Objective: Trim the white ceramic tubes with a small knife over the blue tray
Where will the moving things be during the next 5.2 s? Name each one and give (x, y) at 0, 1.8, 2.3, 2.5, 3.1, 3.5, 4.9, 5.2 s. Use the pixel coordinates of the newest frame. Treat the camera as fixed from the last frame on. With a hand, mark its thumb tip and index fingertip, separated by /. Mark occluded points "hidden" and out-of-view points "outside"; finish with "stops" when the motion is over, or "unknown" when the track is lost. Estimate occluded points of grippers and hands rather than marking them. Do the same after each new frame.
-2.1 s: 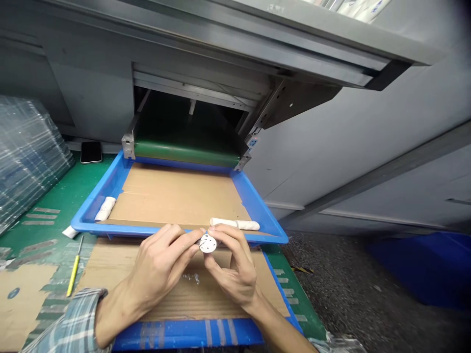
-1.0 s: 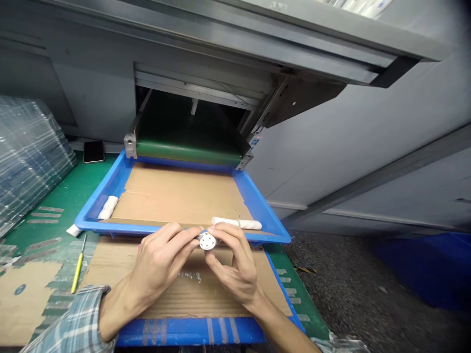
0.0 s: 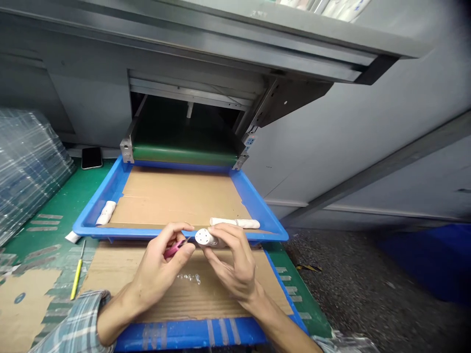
small pink-handled knife: (174, 249) hidden hidden hidden (200, 265) (195, 260) (164, 246) (162, 244)
white ceramic tube: (205, 237) outside outside outside hidden hidden hidden hidden
white ceramic tube: (223, 223) (223, 223) (223, 223) (223, 223) (223, 223) (217, 219) (195, 245) (196, 242)
right hand: (209, 240)/(209, 229) outside/(295, 345) outside outside (309, 243)/(297, 231) (212, 223)/(212, 213) (210, 240)/(197, 238) (207, 246)/(199, 230)

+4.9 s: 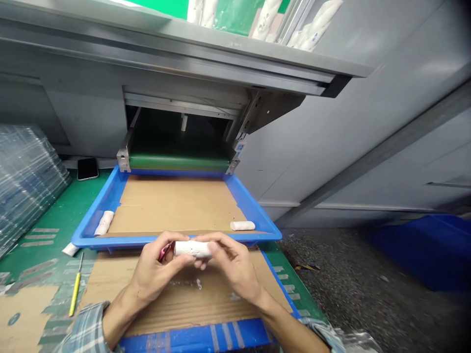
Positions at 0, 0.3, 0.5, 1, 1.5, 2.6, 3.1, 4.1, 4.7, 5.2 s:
small pink-handled knife: (163, 252) (162, 250) (164, 251) (162, 239) (162, 249) (164, 256) (163, 254) (154, 262) (153, 263) (170, 259)
white ceramic tube: (194, 249) (194, 246) (196, 245) (195, 246) (197, 241) (198, 245) (196, 243) (201, 249) (201, 250) (199, 246)
left hand: (190, 253)/(185, 244) (187, 250)/(182, 239) (189, 252)/(185, 239) (176, 233)/(184, 240) (185, 244)/(187, 236) (187, 251)/(190, 237) (187, 249)/(187, 236) (192, 255)/(188, 235) stops
right hand: (207, 242)/(195, 242) (205, 248)/(196, 234) (206, 247)/(198, 234) (204, 248)/(197, 235) (203, 250)/(202, 230) (215, 248)/(203, 241) (210, 247)/(198, 234) (205, 255)/(198, 238) (205, 256)/(199, 239) (205, 254)/(202, 235)

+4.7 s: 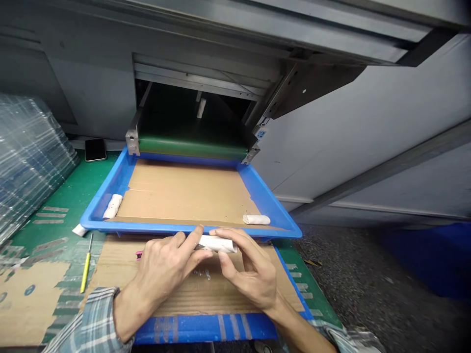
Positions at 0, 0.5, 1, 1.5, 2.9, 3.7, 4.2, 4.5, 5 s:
small pink-handled knife: (163, 252) (181, 250) (177, 250) (171, 245) hidden hidden (158, 229) (166, 235) (169, 243)
white ceramic tube: (201, 109) (201, 109) (201, 109) (201, 109) (201, 109) (189, 106) (203, 207) (206, 225) (208, 231)
left hand: (208, 251)/(200, 227) (205, 248)/(206, 233) (206, 246)/(204, 231) (196, 230)/(203, 230) unknown
right hand: (221, 250)/(216, 232) (221, 249)/(220, 229) (220, 249)/(223, 220) (220, 248)/(223, 221) (331, 229)/(326, 227) (185, 109)/(188, 105) (207, 214)/(208, 202) (215, 238)/(212, 215) (223, 240)/(217, 220)

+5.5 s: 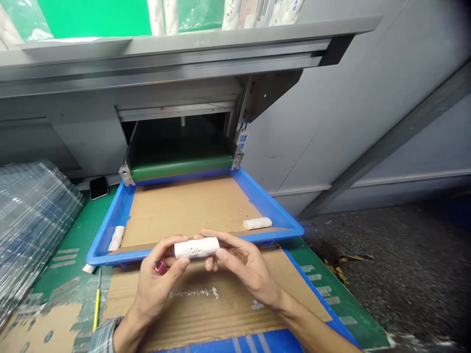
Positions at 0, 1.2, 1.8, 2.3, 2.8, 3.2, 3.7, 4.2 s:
small pink-handled knife: (160, 267) (162, 266) (163, 269) (163, 268) (164, 268) (162, 268) (179, 253) (182, 260)
white ceramic tube: (197, 248) (198, 249) (198, 247) (198, 249) (198, 249) (197, 249) (202, 254) (199, 261)
left hand: (187, 255)/(185, 241) (189, 256)/(187, 241) (188, 257)/(187, 238) (189, 258)/(189, 240) (188, 256)/(188, 239) (185, 255)/(184, 240) (175, 260)/(186, 254) (198, 270)/(186, 262)
right hand: (217, 250)/(203, 233) (219, 252)/(201, 235) (209, 253)/(201, 232) (209, 255)/(200, 235) (211, 255)/(201, 234) (208, 257)/(201, 243) (202, 263)/(194, 247) (205, 266)/(191, 251)

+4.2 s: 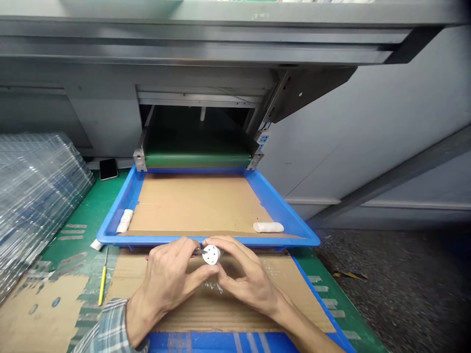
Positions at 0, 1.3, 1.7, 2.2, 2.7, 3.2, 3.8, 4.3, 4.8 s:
small pink-handled knife: (195, 252) (188, 262) (194, 253) (187, 255) (188, 256) (194, 263) (202, 254) (205, 258) (195, 256)
left hand: (214, 264)/(198, 254) (211, 263)/(204, 247) (215, 267)/(198, 256) (215, 265)/(194, 261) (212, 262)/(199, 258) (210, 262)/(205, 248) (197, 255)/(207, 238) (202, 262)/(209, 245) (201, 258)/(205, 244)
right hand: (217, 261)/(207, 244) (213, 266)/(205, 241) (218, 262)/(204, 244) (218, 262)/(203, 246) (218, 261)/(206, 244) (216, 262)/(208, 241) (217, 263)/(214, 239) (220, 259)/(212, 239) (220, 260)/(216, 241)

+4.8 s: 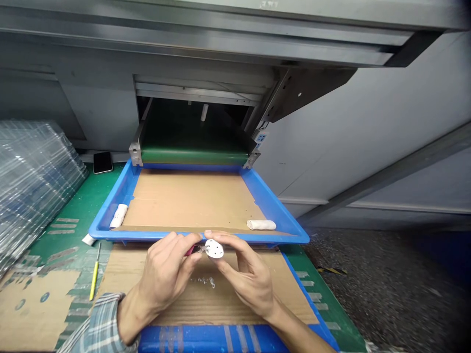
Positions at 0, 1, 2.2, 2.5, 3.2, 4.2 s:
small pink-handled knife: (191, 251) (200, 248) (185, 255) (181, 257) (183, 255) (185, 266)
white ceramic tube: (214, 249) (211, 246) (211, 247) (219, 248) (217, 250) (228, 271)
left hand: (196, 254)/(200, 240) (197, 251)/(209, 236) (202, 249)/(203, 252) (201, 253)/(200, 245) (199, 249)/(202, 255) (207, 262)/(206, 272)
right hand: (215, 255)/(212, 236) (217, 251)/(210, 238) (219, 248)/(214, 241) (217, 253)/(224, 233) (218, 259)/(218, 254) (228, 281)/(246, 267)

